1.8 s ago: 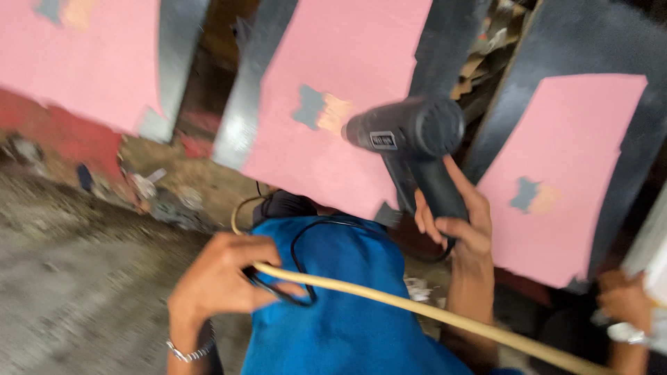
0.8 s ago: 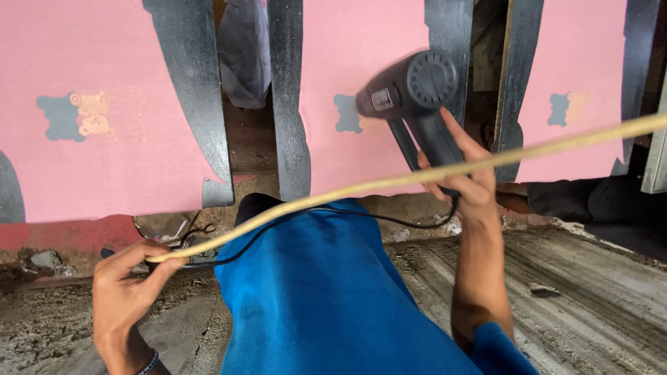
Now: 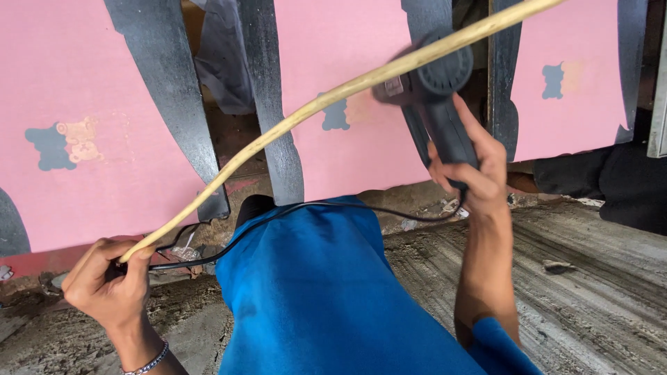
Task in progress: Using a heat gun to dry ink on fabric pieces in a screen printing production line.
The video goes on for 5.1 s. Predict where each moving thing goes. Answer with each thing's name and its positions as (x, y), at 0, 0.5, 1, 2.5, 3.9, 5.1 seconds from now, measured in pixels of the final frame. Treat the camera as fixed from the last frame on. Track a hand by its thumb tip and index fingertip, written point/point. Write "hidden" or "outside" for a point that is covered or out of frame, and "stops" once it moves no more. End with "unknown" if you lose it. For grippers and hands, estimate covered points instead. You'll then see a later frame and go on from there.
black heat gun: (429, 92) (405, 114) (417, 116) (467, 106) (464, 65) outside
yellow extension cord: (323, 101) (309, 104) (313, 110) (304, 110) (350, 96) outside
left hand: (150, 238)/(140, 240) (157, 238)/(143, 236) (163, 236)/(149, 236) (176, 227)/(163, 229) (156, 243)/(148, 257) outside
right hand: (442, 168)/(451, 92) (434, 191)/(436, 116) (438, 200)/(444, 127) (475, 187)/(489, 116) (478, 163)/(490, 79) outside

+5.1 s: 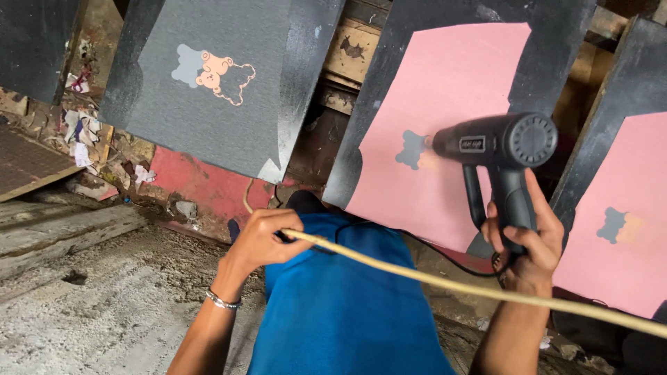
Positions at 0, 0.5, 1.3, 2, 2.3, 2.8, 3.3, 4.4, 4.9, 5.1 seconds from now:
black heat gun: (500, 154) (512, 159) (519, 152) (493, 182) (500, 187) (492, 184) (524, 202) (560, 172) (553, 154) (506, 152)
yellow extension cord: (438, 281) (448, 287) (465, 218) (453, 159) (443, 140) (421, 124) (403, 111) (413, 121) (437, 182) (426, 231)
left hand: (317, 238)/(299, 242) (273, 223)/(259, 228) (261, 197)/(256, 199) (254, 166)/(245, 179) (252, 161)/(243, 174) (258, 154)/(249, 169) (250, 149)/(245, 166) (248, 154)/(241, 167) (228, 181)/(219, 191) (235, 212)/(222, 214)
right hand: (508, 232)/(530, 166) (502, 232)/(531, 172) (510, 223)/(541, 170) (492, 262)/(518, 198) (492, 267)/(519, 204) (482, 263)/(514, 202) (503, 278)/(538, 220) (536, 243)/(577, 189) (534, 229)/(566, 171) (520, 230)/(533, 175)

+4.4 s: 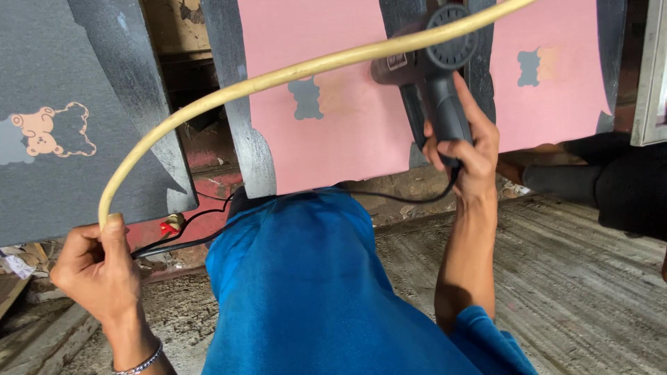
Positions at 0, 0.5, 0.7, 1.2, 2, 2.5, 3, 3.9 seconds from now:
black heat gun: (430, 65) (413, 49) (363, 75) outside outside outside outside outside
yellow extension cord: (276, 77) (337, 128) (343, 188) (57, 370) outside outside outside outside
left hand: (113, 218)/(118, 233) (113, 257)/(111, 270) (138, 283)/(126, 293) outside outside outside outside outside
right hand: (440, 150)/(455, 74) (431, 139)/(435, 60) (409, 156)/(403, 85) (55, 235)/outside outside outside outside outside

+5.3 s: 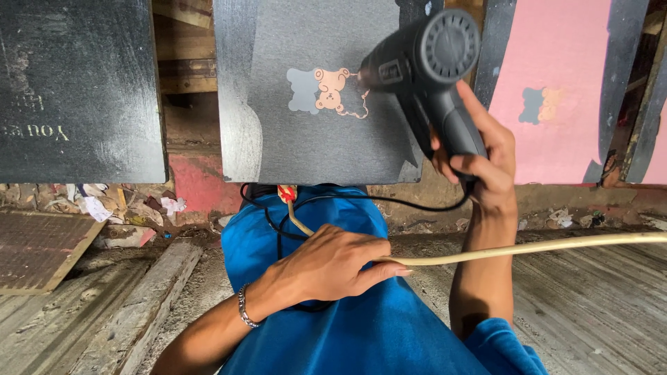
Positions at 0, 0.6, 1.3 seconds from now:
black heat gun: (427, 75) (375, 87) (404, 56)
right hand: (454, 165)/(457, 82) (424, 174)/(409, 90) (436, 158)/(431, 67)

